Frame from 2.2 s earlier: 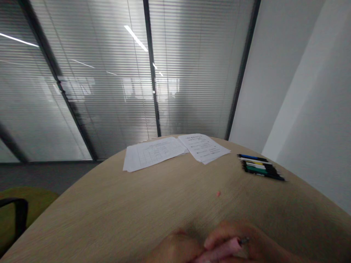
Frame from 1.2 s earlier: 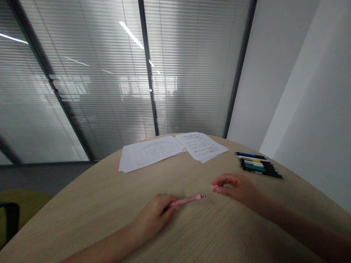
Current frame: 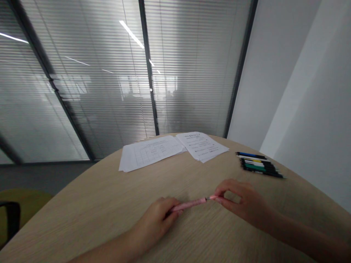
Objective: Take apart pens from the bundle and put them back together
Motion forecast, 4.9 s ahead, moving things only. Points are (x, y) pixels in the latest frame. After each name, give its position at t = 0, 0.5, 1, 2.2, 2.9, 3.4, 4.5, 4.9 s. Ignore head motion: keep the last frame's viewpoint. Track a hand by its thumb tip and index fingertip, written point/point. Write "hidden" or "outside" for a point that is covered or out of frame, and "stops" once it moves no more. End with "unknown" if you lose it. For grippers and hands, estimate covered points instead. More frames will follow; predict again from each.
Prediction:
pink pen: (186, 205) (187, 208) (188, 207) (188, 211) (189, 213) (190, 205) (190, 205) (190, 212)
left hand: (178, 211)/(182, 217) (179, 215)/(182, 220) (180, 211)/(182, 217) (181, 212)/(184, 215) (177, 210)/(181, 215) (179, 205)/(184, 207) (176, 205)/(178, 208) (170, 224)/(173, 226)
right hand: (216, 197)/(214, 200) (213, 204)/(212, 207) (214, 203)/(208, 201) (214, 209)/(217, 216) (210, 208)/(220, 225) (214, 197)/(222, 213) (210, 196)/(219, 212) (209, 209)/(218, 222)

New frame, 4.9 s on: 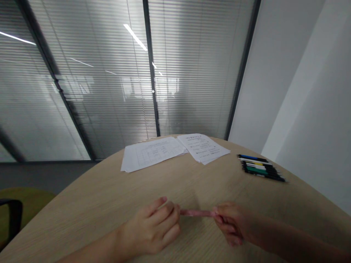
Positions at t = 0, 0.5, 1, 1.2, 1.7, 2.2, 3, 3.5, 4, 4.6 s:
pink pen: (192, 213) (191, 206) (191, 208) (191, 181) (178, 207) (156, 220) (155, 212) (155, 211) (159, 207) (182, 223)
small pink pen tip cone: hidden hidden hidden hidden (197, 232) (159, 258) (164, 244) (164, 242) (166, 236) hidden
left hand: (173, 224)/(175, 226) (173, 201)/(173, 212) (170, 207)/(179, 205) (172, 187)/(163, 161) (165, 175)/(164, 189) (158, 177)/(149, 192) (153, 175)/(149, 185) (152, 174)/(148, 185) (156, 169)/(156, 183) (180, 192)/(183, 195)
right hand: (211, 211)/(220, 224) (215, 208)/(224, 225) (215, 208)/(227, 228) (216, 199)/(217, 215) (210, 213)/(203, 214) (219, 189)/(215, 190) (218, 190)/(215, 192) (217, 190)/(215, 193) (217, 191)/(215, 193) (212, 189)/(210, 190)

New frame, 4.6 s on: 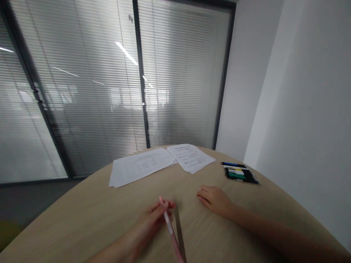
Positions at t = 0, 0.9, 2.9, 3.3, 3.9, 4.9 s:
pink pen: (172, 232) (222, 186) (242, 182) (237, 180) stops
left hand: (170, 202)/(173, 205) (173, 209)/(177, 222) unknown
right hand: (200, 197)/(198, 198) (226, 187)/(220, 189) (243, 183)/(228, 164) (216, 173)/(213, 162) (194, 177)/(193, 171) (195, 177)/(194, 170)

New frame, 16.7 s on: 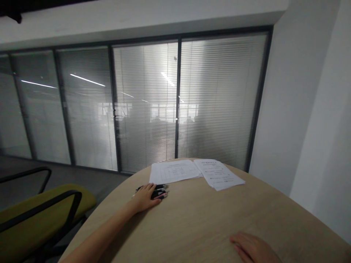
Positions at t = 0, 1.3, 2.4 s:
pink pen: (158, 197) (145, 202) (145, 202)
bundle of assorted pens: (154, 192) (146, 195) (146, 195)
left hand: (159, 199)/(156, 185) (199, 194)/(197, 188) (130, 204)/(134, 204)
right hand: (236, 246)/(230, 246) (230, 201)/(229, 194) (233, 202)/(232, 197)

